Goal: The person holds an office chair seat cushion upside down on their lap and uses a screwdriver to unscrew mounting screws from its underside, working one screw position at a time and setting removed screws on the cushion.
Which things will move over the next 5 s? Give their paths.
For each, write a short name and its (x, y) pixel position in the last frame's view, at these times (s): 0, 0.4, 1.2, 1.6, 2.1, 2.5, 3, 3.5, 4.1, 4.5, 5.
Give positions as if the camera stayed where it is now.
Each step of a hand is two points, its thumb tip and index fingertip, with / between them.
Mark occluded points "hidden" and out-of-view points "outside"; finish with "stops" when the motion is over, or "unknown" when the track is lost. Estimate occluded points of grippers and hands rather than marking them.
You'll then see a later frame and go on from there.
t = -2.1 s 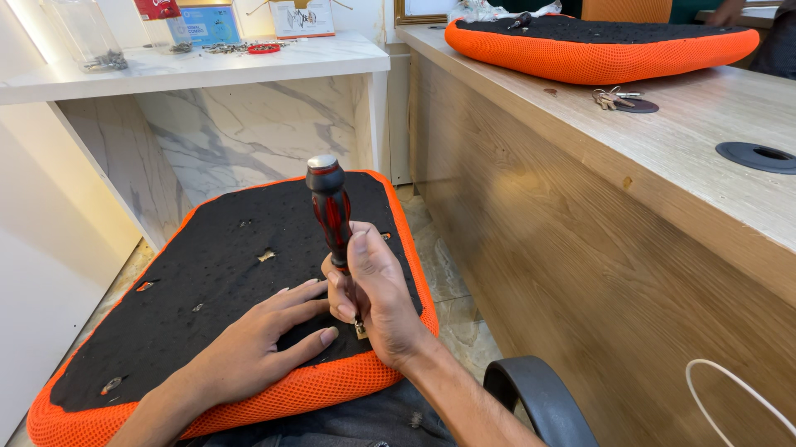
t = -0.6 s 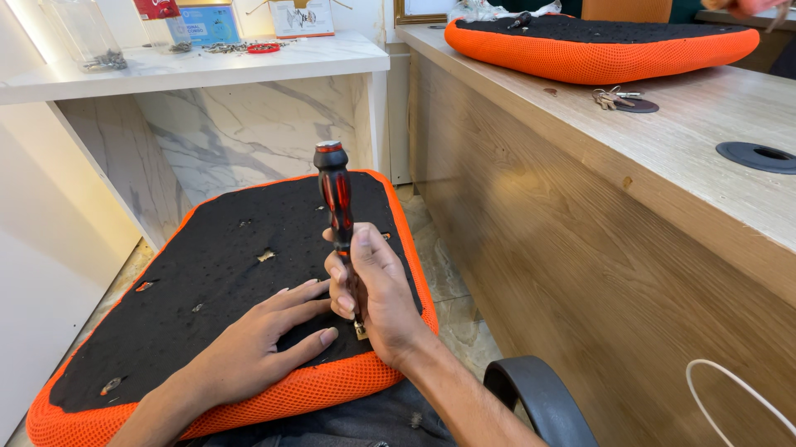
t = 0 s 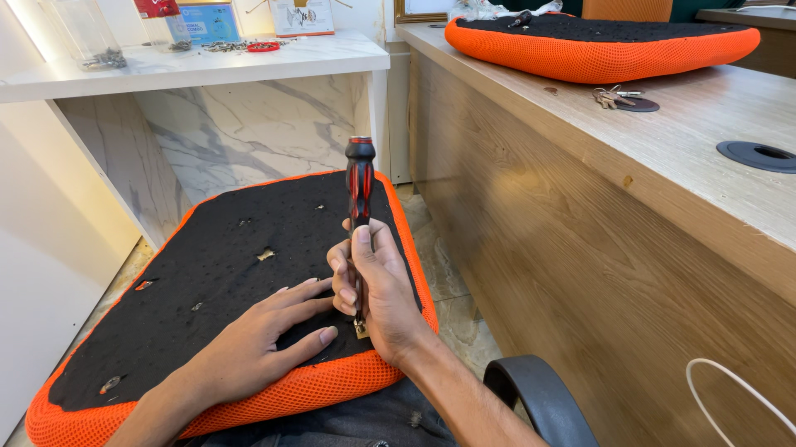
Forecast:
red and black screwdriver: (359, 226) (355, 226) (345, 233) (350, 232) (347, 228) (341, 229) (351, 228) (355, 224) (356, 221) (343, 221) (363, 220)
left hand: (324, 336)/(335, 304) (324, 336)/(334, 304) (325, 338)/(334, 304) (325, 338)/(335, 303) (326, 338)/(333, 306) (326, 337)/(335, 305) (325, 337)/(336, 305) (325, 338)/(336, 305) (326, 338)/(337, 305) (327, 338)/(335, 309) (365, 334)/(370, 315)
right hand: (370, 226)/(345, 234) (367, 225)/(337, 234) (375, 222)/(325, 240) (376, 224)/(331, 238) (367, 226)/(334, 235) (364, 225)/(326, 237) (376, 224)/(330, 235) (373, 224)/(337, 232) (379, 221)/(338, 228) (374, 223)/(332, 227) (374, 220)/(345, 226)

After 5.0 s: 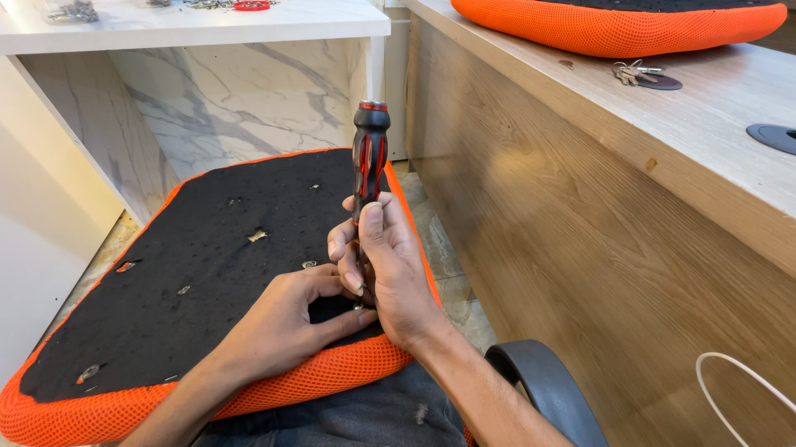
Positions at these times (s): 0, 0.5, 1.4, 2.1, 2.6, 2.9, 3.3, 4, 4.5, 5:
red and black screwdriver: (366, 201) (362, 204) (282, 180) (311, 198) (337, 208) (338, 204) (346, 204) (364, 200) (355, 200) (357, 203)
left hand: (365, 323)/(369, 302) (364, 319)/(360, 304) (360, 318)/(361, 304) (361, 312)/(357, 304) stops
right hand: (378, 202)/(345, 207) (391, 196)/(338, 208) (292, 192)/(295, 165) (352, 157)/(307, 183) (372, 149)/(296, 189) (371, 176)/(312, 206) (375, 199)/(317, 213) (386, 194)/(339, 215) (388, 202)/(339, 213) (385, 194)/(334, 214)

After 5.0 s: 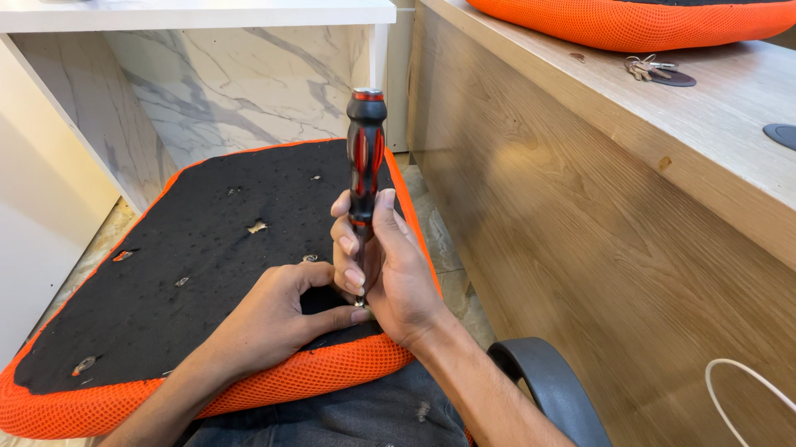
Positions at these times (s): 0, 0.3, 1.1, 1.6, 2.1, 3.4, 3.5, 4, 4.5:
red and black screwdriver: (362, 195) (356, 194) (356, 193) (365, 190) (354, 193) (344, 191) (349, 189) (351, 190) (378, 193)
left hand: (362, 318)/(355, 300) (360, 315)/(352, 301) (358, 314)/(351, 301) (359, 315)/(352, 298) (359, 315)/(351, 300) (371, 317)/(353, 300) (370, 316)/(354, 298) (375, 299)/(365, 287) (375, 307)/(373, 289)
right hand: (391, 186)/(338, 205) (383, 191)/(337, 202) (389, 187)/(334, 203) (395, 193)/(345, 200) (389, 185)/(333, 208) (368, 199)/(322, 186) (373, 195)/(326, 189) (368, 193)/(340, 170) (413, 182)/(347, 188)

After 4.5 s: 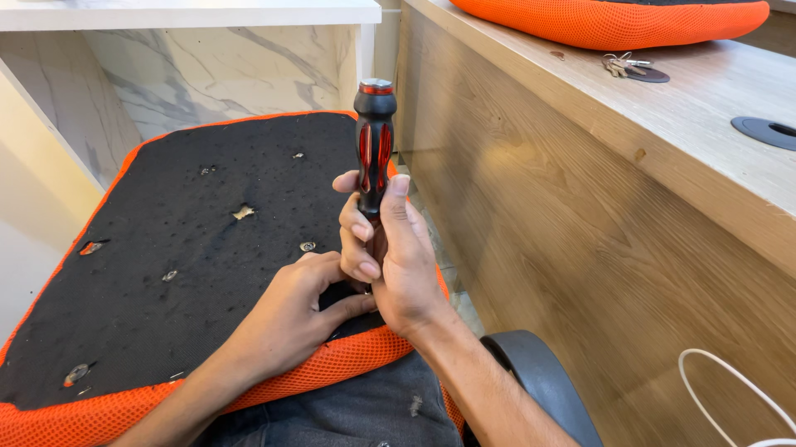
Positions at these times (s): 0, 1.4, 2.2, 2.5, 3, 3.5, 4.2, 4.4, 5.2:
red and black screwdriver: (372, 186) (370, 188) (367, 191) (376, 185) (352, 189) (346, 190) (344, 196) (350, 204) (406, 296)
left hand: (371, 302)/(368, 284) (370, 302)/(365, 291) (373, 307)/(366, 290) (371, 310)/(367, 290) (362, 315)/(355, 295) (359, 314)/(350, 297) (360, 312)/(350, 299) (360, 313)/(353, 296) (360, 301)/(362, 248)
right hand: (408, 175)/(340, 182) (400, 180)/(350, 199) (400, 177)/(345, 200) (398, 179)/(352, 197) (372, 192)/(334, 197) (378, 189)/(329, 204) (388, 193)/(335, 210) (369, 192)/(333, 217) (433, 201)/(392, 206)

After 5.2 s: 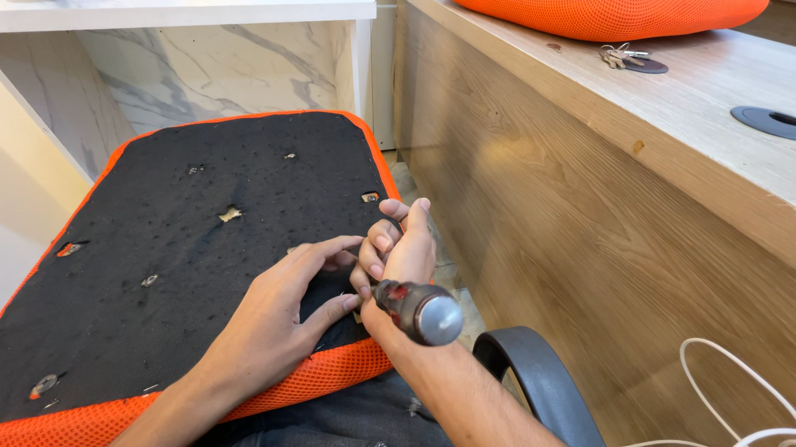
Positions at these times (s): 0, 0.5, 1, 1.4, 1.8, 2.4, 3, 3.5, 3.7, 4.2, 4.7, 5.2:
red and black screwdriver: (400, 298) (391, 200) (371, 193) (362, 214) (370, 217) (360, 225) (362, 220) (371, 218) (382, 217) (373, 218) (361, 211) (189, 233)
orange and black seat cushion: (213, 255) (213, 255) (213, 255) (213, 255) (213, 255) (213, 255) (219, 258) (233, 256) (247, 256) (260, 255) (258, 251) (250, 252)
silver mounting screw: hidden hidden (349, 305) (316, 285) (285, 266) (252, 245) stops
left hand: (353, 303)/(354, 249) (350, 297)/(344, 294) (340, 307)/(346, 293) (339, 303)/(341, 287) (316, 284)/(319, 267) (242, 251)/(245, 239) (144, 238)/(73, 205) (134, 249)/(79, 249) (150, 251)/(93, 239) (167, 258)/(119, 240) (179, 339)/(173, 271) (122, 368)/(131, 332)
right hand: (428, 201)/(386, 207) (422, 191)/(362, 209) (401, 180)/(353, 192) (374, 191)/(355, 195) (375, 192)/(363, 207) (360, 195)/(354, 207) (368, 190)/(356, 209) (380, 188)/(370, 208) (391, 184)/(380, 206) (383, 185)/(375, 198) (366, 189)/(366, 173) (162, 229)/(175, 203)

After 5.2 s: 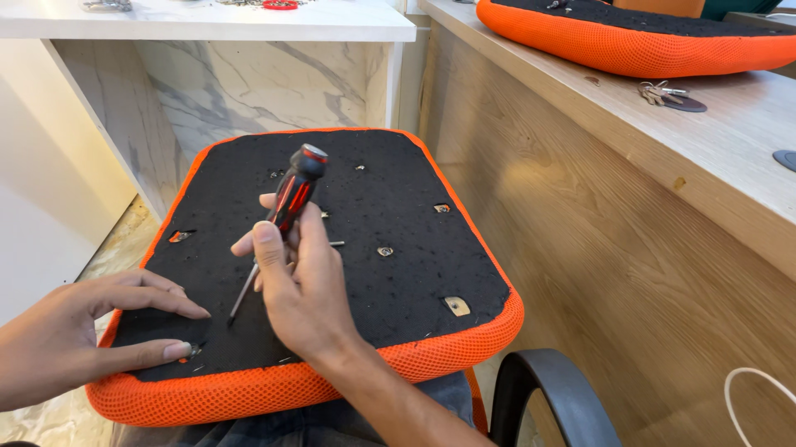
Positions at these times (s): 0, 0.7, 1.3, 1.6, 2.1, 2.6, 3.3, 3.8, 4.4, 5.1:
red and black screwdriver: (276, 230) (191, 239) (161, 251) (170, 240) (155, 233) (144, 229) (155, 204) (118, 204) (100, 209) (63, 225)
left hand: (188, 350)/(194, 317) (187, 358)/(196, 347) (187, 355)/(195, 339) (191, 355)/(194, 334) (188, 367)/(202, 337) (187, 367)/(187, 343) (187, 383)/(205, 352) (186, 375)/(192, 351) (180, 371)/(181, 347) (176, 371)/(169, 346)
right hand: (259, 225)/(263, 202) (164, 251)/(172, 244) (135, 268)/(152, 245) (144, 255)/(149, 231) (130, 239)/(139, 238) (147, 230)/(115, 247) (154, 204)/(123, 236) (134, 186)/(104, 249) (123, 195)/(95, 272) (88, 213)/(67, 290)

